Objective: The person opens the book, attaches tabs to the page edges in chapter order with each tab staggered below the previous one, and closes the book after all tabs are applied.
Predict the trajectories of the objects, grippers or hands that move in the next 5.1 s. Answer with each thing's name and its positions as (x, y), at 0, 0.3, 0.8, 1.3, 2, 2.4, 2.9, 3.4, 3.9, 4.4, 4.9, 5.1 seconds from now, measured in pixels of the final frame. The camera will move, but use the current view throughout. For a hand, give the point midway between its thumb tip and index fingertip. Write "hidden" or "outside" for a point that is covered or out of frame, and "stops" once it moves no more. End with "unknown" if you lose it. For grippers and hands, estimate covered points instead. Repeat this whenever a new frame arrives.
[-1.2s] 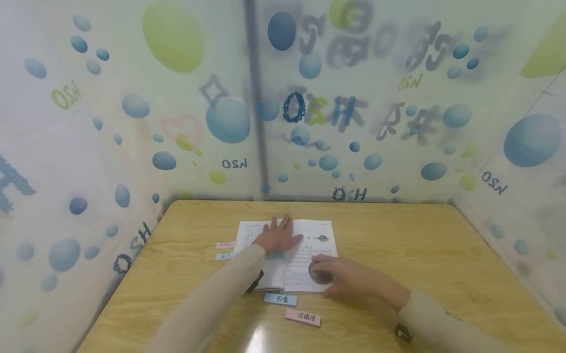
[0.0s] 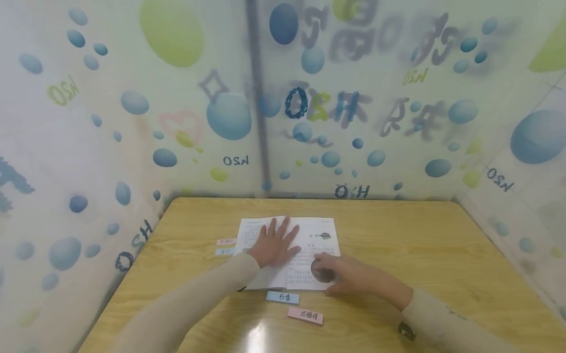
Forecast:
yellow sticky tab pad: hidden hidden hidden hidden hidden (385, 287) (385, 287) (385, 287) (384, 285) (382, 280) (346, 269) (338, 267)
left hand: (292, 237) (292, 243) (294, 256) (291, 261) (290, 269) (292, 273) (293, 274) unknown
right hand: (314, 283) (314, 283) (315, 283) (315, 283) (315, 283) (321, 272) (370, 263) (379, 279) (388, 290) (384, 286) (347, 274) (337, 273)

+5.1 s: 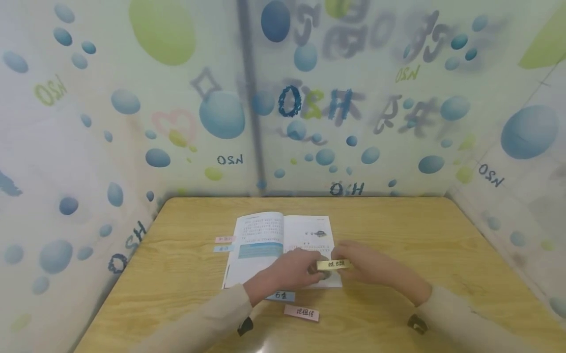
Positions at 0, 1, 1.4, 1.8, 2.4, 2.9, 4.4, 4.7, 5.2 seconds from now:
yellow sticky tab pad: (333, 265) (315, 260) (312, 260) (312, 261) (311, 261) (310, 262) (308, 266) (303, 261) (295, 273)
single yellow sticky tab: hidden hidden hidden hidden hidden hidden (304, 258) (319, 240) (345, 234)
left hand: (321, 272) (303, 268) (300, 267) (300, 269) (299, 270) (299, 269) (294, 277) (290, 268) (281, 277)
right hand: (332, 271) (315, 263) (311, 262) (311, 264) (312, 263) (315, 262) (307, 263) (325, 246) (349, 238)

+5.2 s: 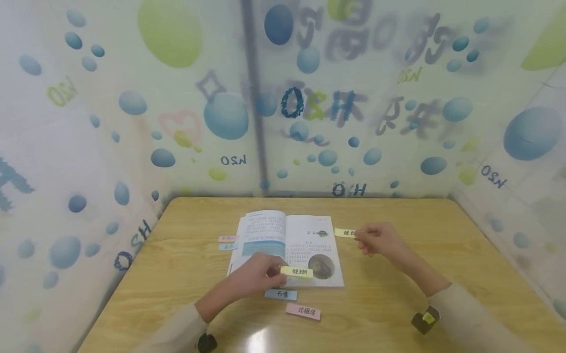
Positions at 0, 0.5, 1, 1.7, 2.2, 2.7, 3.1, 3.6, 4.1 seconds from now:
yellow sticky tab pad: (297, 272) (310, 279) (329, 294) (324, 295) stops
single yellow sticky tab: (347, 233) (348, 233) (348, 232) (347, 230) (346, 233) (344, 246) (346, 252) stops
left hand: (284, 276) (297, 285) (316, 295) (289, 267) (294, 268) (298, 265) (314, 259) (327, 241) (328, 239)
right hand: (351, 238) (352, 237) (352, 236) (352, 235) (350, 235) (347, 248) (349, 254) stops

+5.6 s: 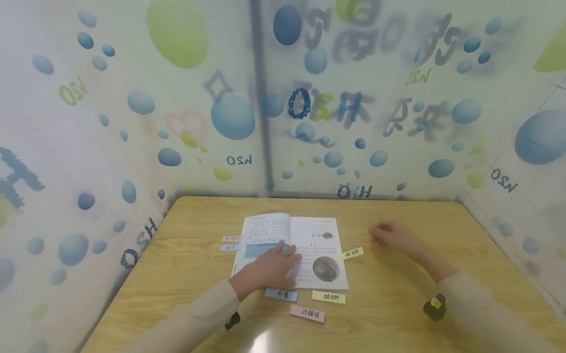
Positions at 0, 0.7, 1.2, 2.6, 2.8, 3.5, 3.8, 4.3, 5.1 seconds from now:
green-covered paperback book: (290, 252) (290, 252) (290, 252) (290, 250) (291, 248) (291, 239) stops
right hand: (364, 231) (321, 247) (317, 272) (320, 277) (321, 275) (320, 264) stops

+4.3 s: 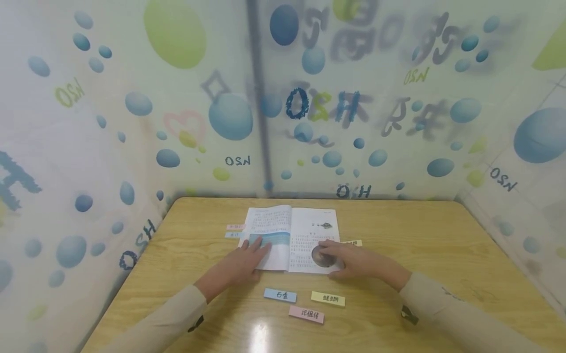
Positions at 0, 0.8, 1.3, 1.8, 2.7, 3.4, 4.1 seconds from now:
left hand: (259, 258) (248, 260) (247, 259) (246, 258) (247, 255) (251, 253) (255, 252)

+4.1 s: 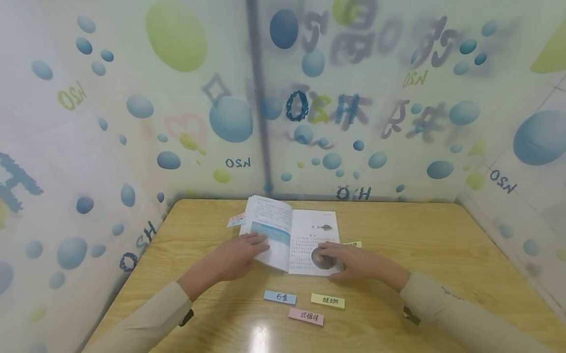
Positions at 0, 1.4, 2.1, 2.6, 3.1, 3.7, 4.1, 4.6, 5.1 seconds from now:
left hand: (255, 254) (257, 250) (260, 248) (258, 250) (257, 251) (259, 251) (264, 249) (270, 247) (280, 245)

